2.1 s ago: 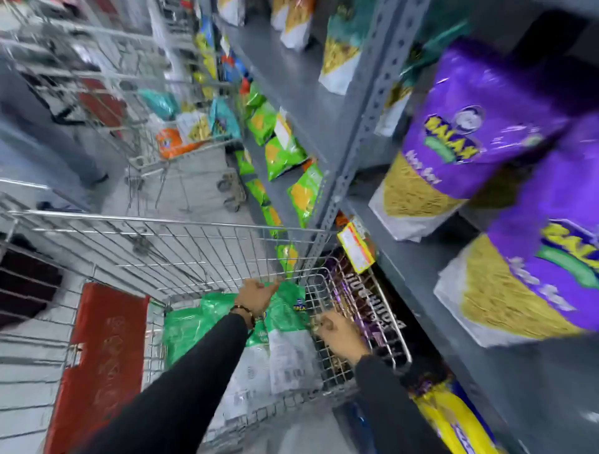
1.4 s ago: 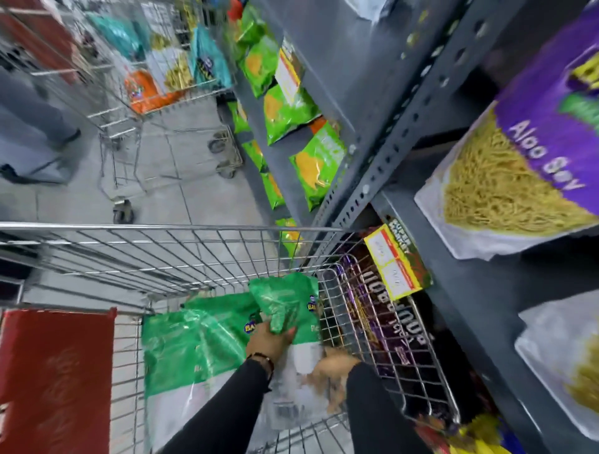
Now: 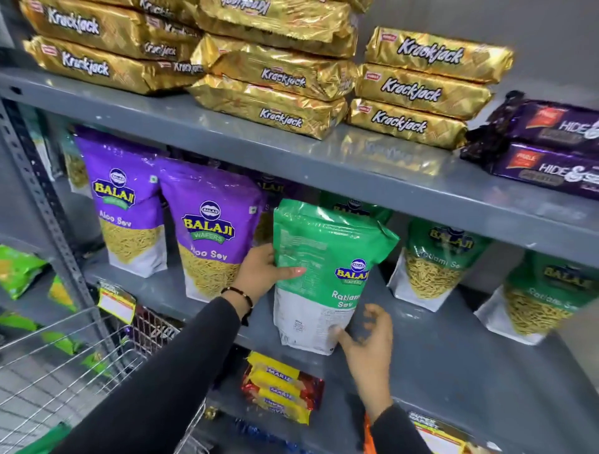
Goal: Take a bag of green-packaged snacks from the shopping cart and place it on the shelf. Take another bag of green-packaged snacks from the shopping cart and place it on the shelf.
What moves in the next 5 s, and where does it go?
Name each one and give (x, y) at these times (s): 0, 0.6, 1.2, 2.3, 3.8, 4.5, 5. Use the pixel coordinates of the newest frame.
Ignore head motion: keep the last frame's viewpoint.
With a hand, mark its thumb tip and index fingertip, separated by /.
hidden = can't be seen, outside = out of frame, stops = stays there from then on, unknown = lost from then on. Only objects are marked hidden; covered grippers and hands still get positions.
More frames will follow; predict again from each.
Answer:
green Balaji Ratlami Sev bag: (323, 276) (342, 278) (344, 274) stops
green Balaji Ratlami Sev bag: (47, 441) (47, 441) (47, 441) outside (421, 304) (439, 308) (441, 292)
left hand: (300, 275)/(297, 255) (287, 291)/(287, 253) (211, 307)/(212, 277) outside (433, 306)/(407, 305) (429, 332)/(425, 285) (412, 337)/(412, 289)
right hand: (333, 331)/(358, 308) (346, 316)/(359, 290) (219, 319)/(213, 311) outside (453, 371)/(486, 351) (494, 364)/(491, 334) (461, 346)/(482, 354)

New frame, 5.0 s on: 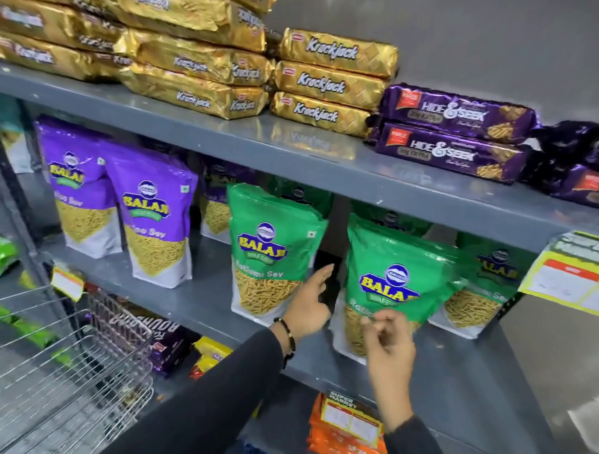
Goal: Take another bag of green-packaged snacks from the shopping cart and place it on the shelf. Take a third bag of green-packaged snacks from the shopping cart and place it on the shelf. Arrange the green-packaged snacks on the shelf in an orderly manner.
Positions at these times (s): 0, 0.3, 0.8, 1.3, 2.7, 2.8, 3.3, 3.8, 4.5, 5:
green Balaji Ratlami Sev bag: outside outside outside outside (252, 317) (337, 329) (501, 346) (505, 344) (516, 345) (517, 348)
left hand: (326, 311)/(333, 268) (147, 348)/(163, 326) outside outside (220, 328)/(222, 310) (318, 338)/(310, 317) (489, 337)/(478, 318) (510, 368)/(490, 332) (491, 364)/(475, 305) (330, 311)/(346, 309)
right hand: (363, 317)/(374, 321) (186, 336)/(185, 333) outside outside (267, 409)/(279, 340) (344, 419)/(358, 358) (508, 408)/(515, 361) (470, 414)/(500, 380) (530, 380)/(541, 368) (350, 347)/(352, 339)

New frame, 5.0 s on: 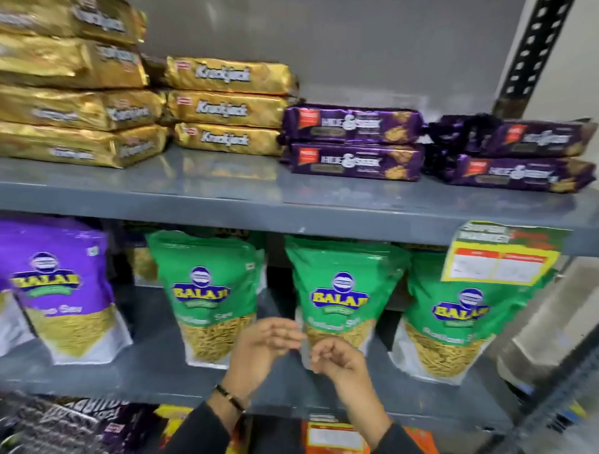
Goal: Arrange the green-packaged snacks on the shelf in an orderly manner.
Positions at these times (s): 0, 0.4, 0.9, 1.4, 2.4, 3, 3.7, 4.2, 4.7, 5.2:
green Balaji Ratlami Sev bag: (207, 298) (207, 298) (198, 302) (194, 302) (187, 304) stops
green Balaji Ratlami Sev bag: (341, 300) (341, 300) (341, 300) (341, 300) (341, 300) (325, 313) stops
left hand: (284, 340)/(299, 334) (162, 358)/(175, 313) (148, 376)/(168, 322) (149, 377)/(166, 323) (287, 364)/(286, 312) (279, 385)/(287, 327) (271, 379)/(275, 325) (397, 382)/(391, 329) (418, 386)/(415, 332) (421, 387)/(420, 337)
right hand: (313, 369)/(312, 360) (252, 358)/(259, 314) (240, 372)/(229, 325) (234, 375)/(222, 328) (378, 375)/(376, 340) (366, 400)/(358, 338) (367, 391)/(363, 334) (476, 379)/(474, 349) (488, 391)/(479, 339) (489, 396)/(485, 343)

